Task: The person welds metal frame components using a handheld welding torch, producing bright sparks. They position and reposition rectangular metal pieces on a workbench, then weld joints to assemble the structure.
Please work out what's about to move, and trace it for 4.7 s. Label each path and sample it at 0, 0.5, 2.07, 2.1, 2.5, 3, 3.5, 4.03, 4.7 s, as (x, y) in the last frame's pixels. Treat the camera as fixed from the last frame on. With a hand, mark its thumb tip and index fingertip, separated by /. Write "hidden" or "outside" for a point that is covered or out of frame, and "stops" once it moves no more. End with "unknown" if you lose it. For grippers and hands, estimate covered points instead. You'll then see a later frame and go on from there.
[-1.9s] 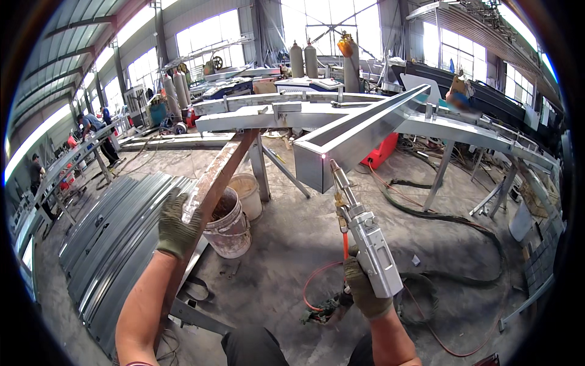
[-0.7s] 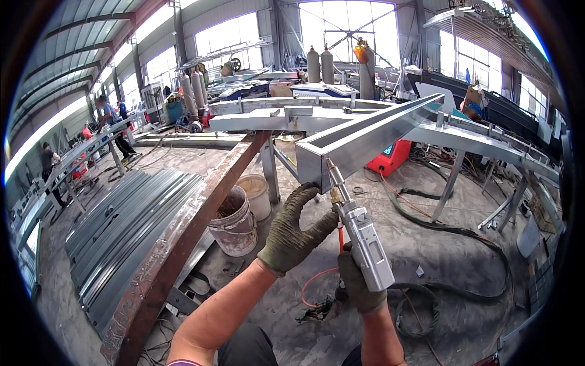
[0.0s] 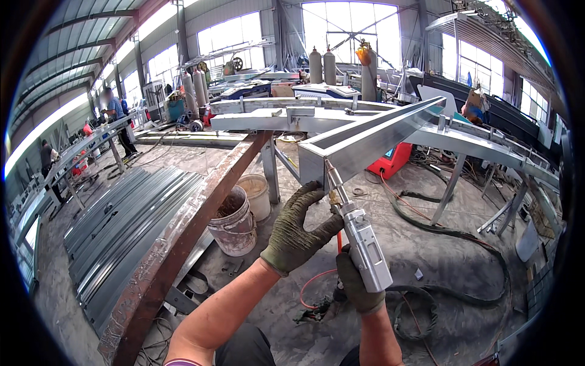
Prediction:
right hand: (339, 258)/(343, 252) (339, 257)/(341, 259) (339, 262)/(339, 264) (339, 262)/(339, 265) (339, 266)/(340, 268) (340, 263)/(339, 259) (340, 264)/(340, 262) stops

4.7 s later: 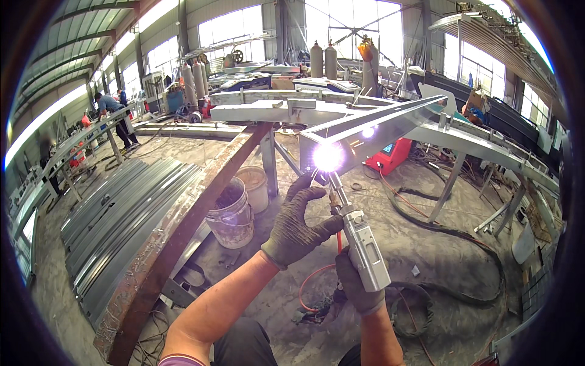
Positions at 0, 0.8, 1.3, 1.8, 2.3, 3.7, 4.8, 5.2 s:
left hand: (342, 225)/(323, 192) (341, 229)/(322, 206) (341, 230)/(325, 210) (338, 228)/(328, 211) (340, 230)/(327, 215) (340, 235)/(327, 221) (337, 234)/(332, 225) (339, 236)/(329, 228)
right hand: (341, 260)/(341, 259) (341, 261)/(339, 262) (341, 261)/(339, 260) (341, 266)/(340, 265) (339, 269)/(339, 268) (342, 269)/(341, 269) (343, 274)/(343, 271) (340, 274)/(340, 272)

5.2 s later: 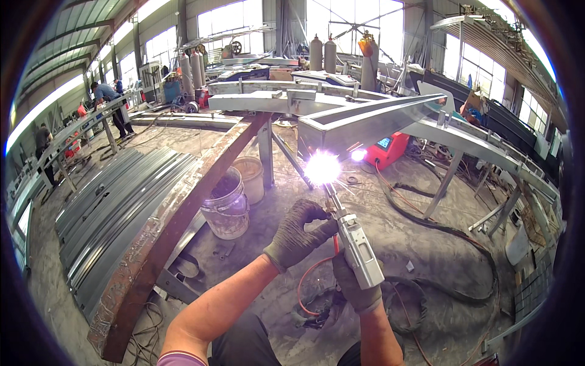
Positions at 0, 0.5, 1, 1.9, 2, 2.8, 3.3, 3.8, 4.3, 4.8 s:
silver handheld welding torch: (353, 237) (352, 237) (340, 237) (346, 238) (344, 236) (354, 235) (350, 236) (355, 236) (368, 232) (396, 227)
long silver metal channel with capped end: (373, 121) (373, 121) (373, 121) (394, 118) (396, 115) (376, 122) (383, 121) (376, 112) (377, 128) (369, 131)
left hand: (336, 228)/(326, 219) (336, 229)/(326, 217) (301, 229)/(293, 228) (334, 146)/(326, 115) (329, 133)/(328, 104) (346, 149)/(331, 125) (338, 138)/(332, 122) (318, 125)/(315, 100) (339, 150)/(350, 124) (333, 261)/(341, 215)
right hand: (337, 266)/(337, 264) (338, 264)/(337, 263) (329, 258)/(333, 251) (335, 247)/(335, 244) (334, 247)/(334, 245) (343, 247)/(348, 240) (339, 250)/(342, 243) (342, 250)/(349, 242) (355, 243)/(357, 239) (373, 252)/(375, 243)

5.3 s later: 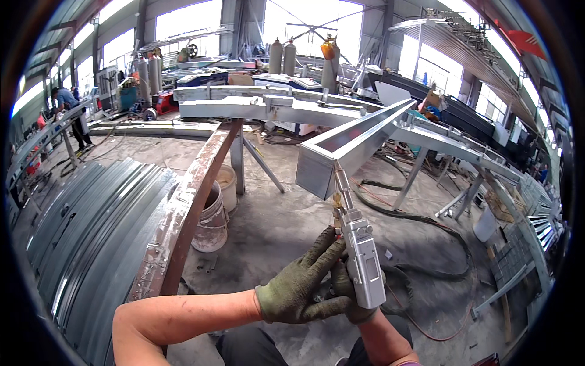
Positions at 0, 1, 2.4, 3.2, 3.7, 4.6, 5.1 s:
left hand: (345, 307)/(343, 236) (347, 318)/(341, 243) (346, 314)/(341, 239) (356, 315)/(355, 250) (354, 320)/(349, 243) (351, 313)/(347, 244) (350, 313)/(343, 238)

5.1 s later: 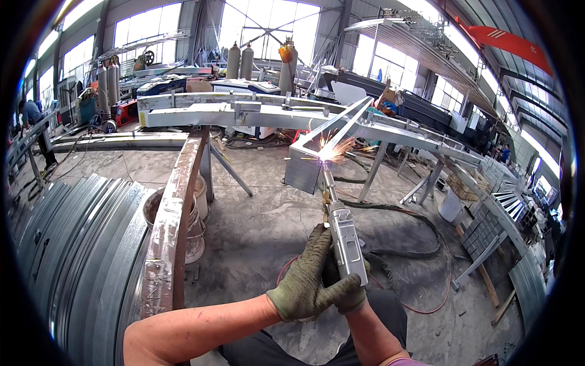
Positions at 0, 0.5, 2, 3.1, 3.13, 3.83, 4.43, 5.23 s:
silver handheld welding torch: (344, 231) (344, 233) (343, 235) (342, 238) (341, 238) (341, 240) (340, 243) (339, 249)
left hand: (355, 286)/(335, 224) (358, 286)/(335, 226) (360, 283)/(350, 235) (358, 286)/(347, 239) (358, 287)/(345, 237) (357, 288)/(340, 240) (354, 287)/(336, 240) (362, 291)/(339, 246)
right hand: (330, 262)/(328, 251) (322, 266)/(327, 253) (321, 269)/(325, 257) (322, 270)/(324, 259) (322, 270)/(324, 260) (322, 272)/(324, 263) (325, 271)/(325, 262) (327, 280)/(329, 270)

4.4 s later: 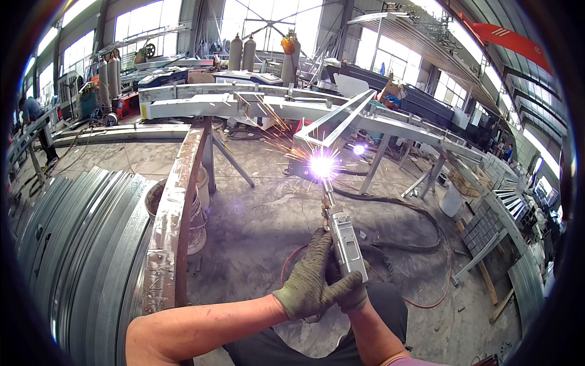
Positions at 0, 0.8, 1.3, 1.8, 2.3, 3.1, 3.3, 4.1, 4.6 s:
right hand: (328, 262)/(328, 253) (330, 270)/(332, 261) (330, 264)/(329, 254) (325, 271)/(327, 260) (338, 263)/(333, 252) (341, 259)/(335, 250) (340, 260)/(334, 251) (332, 261)/(329, 250) (333, 262)/(330, 255)

